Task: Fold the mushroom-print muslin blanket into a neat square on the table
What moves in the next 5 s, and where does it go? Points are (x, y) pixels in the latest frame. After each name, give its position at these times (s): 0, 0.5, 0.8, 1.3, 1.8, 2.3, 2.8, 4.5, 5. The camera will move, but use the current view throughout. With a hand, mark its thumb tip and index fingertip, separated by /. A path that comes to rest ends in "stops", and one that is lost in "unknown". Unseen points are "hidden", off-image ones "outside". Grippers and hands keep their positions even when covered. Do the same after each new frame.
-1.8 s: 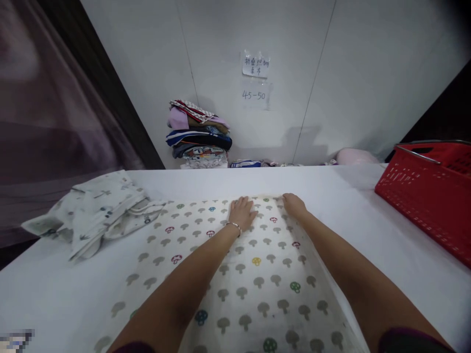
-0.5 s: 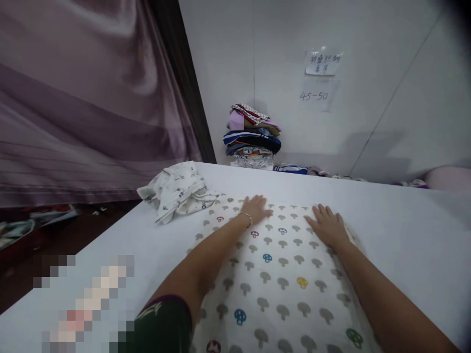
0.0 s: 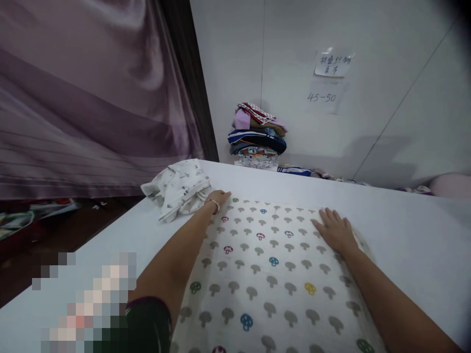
mushroom-print muslin blanket: (272, 275) (272, 274) (271, 274) (272, 275) (269, 274) (273, 277) (272, 280) (263, 285) (265, 283)
left hand: (229, 193)/(225, 198) (226, 197)/(234, 195) (224, 200)/(230, 197) (228, 196)/(225, 194) (241, 197)/(237, 188) (250, 205)/(242, 194) (234, 230)/(227, 214) unknown

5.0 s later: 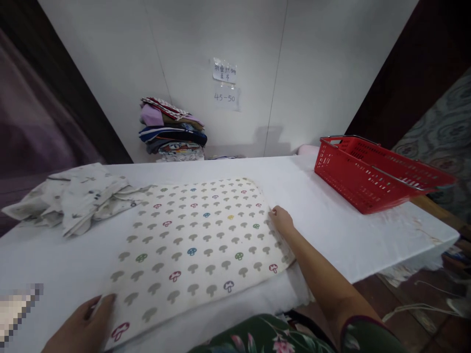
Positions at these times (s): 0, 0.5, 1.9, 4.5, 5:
mushroom-print muslin blanket: (202, 235) (206, 235) (206, 236) (181, 242) (190, 240)
right hand: (271, 213)/(271, 213) (274, 230)/(277, 222) (294, 259)/(291, 243) (155, 197)/(147, 192) (157, 194)/(153, 193)

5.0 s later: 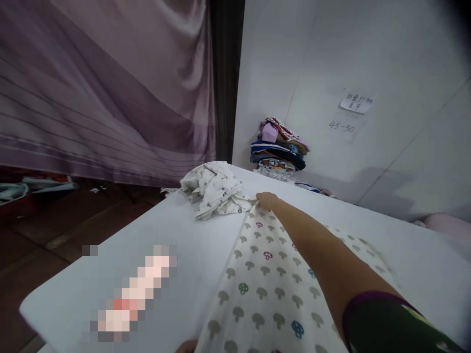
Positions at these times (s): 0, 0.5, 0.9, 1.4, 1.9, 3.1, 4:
mushroom-print muslin blanket: (280, 279) (341, 340) (387, 328) (373, 317) (352, 308) (394, 335) outside
right hand: (262, 207)/(257, 202) (314, 193)/(311, 189) (379, 212)/(379, 202) (381, 235)/(376, 220) (375, 239)/(377, 225) outside (413, 315)/(394, 275)

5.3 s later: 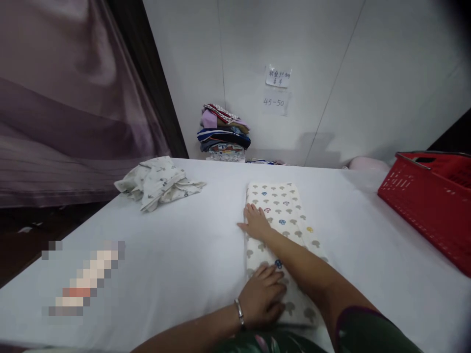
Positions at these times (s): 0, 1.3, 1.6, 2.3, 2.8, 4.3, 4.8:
mushroom-print muslin blanket: (283, 235) (286, 243) (283, 244) (276, 250) (274, 255) (284, 220) (227, 212)
left hand: (284, 312)/(291, 295) (255, 263)/(246, 250) (267, 279)/(253, 259) (237, 291)/(232, 266) (209, 290)/(230, 274) (273, 242)/(279, 231) (192, 171)/(194, 166)
right hand: (239, 224)/(245, 210) (339, 273)/(336, 260) (330, 285)/(331, 281) (325, 319)/(320, 290) (322, 314)/(306, 292) (291, 238)/(297, 212) (327, 225)/(321, 218)

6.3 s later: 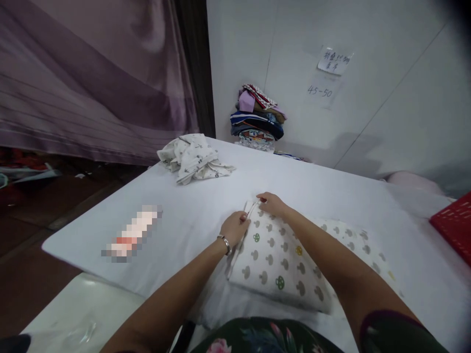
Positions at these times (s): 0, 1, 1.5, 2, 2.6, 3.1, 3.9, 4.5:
mushroom-print muslin blanket: (298, 263) (291, 263) (293, 268) (294, 268) (296, 270) (298, 272) (315, 259) (312, 256)
left hand: (248, 221)/(247, 215) (239, 274)/(237, 254) (233, 271)/(232, 263) (235, 270)/(226, 279) (235, 265)/(228, 270) (234, 257)/(230, 263) (240, 251)/(236, 248) (247, 247)/(237, 240)
right hand: (261, 207)/(255, 198) (250, 207)/(250, 205) (250, 206)/(252, 205) (249, 202)/(252, 202) (252, 214)/(242, 214) (245, 224)/(242, 227) (246, 234)/(250, 214) (275, 256)/(275, 228)

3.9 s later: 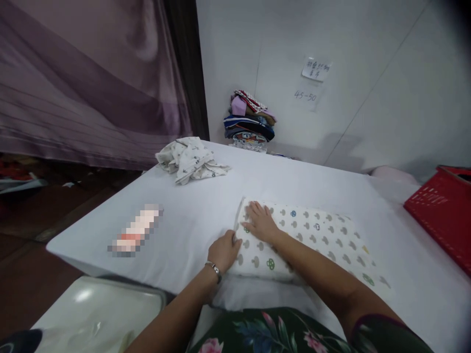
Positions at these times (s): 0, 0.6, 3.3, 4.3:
mushroom-print muslin blanket: (305, 240) (303, 239) (285, 239) (290, 239)
left hand: (239, 240)/(235, 238) (245, 234)/(235, 230) (246, 198)/(239, 197) (259, 229)/(254, 213)
right hand: (244, 224)/(247, 207) (270, 239)/(270, 217) (344, 219)/(341, 219) (339, 267)/(339, 249)

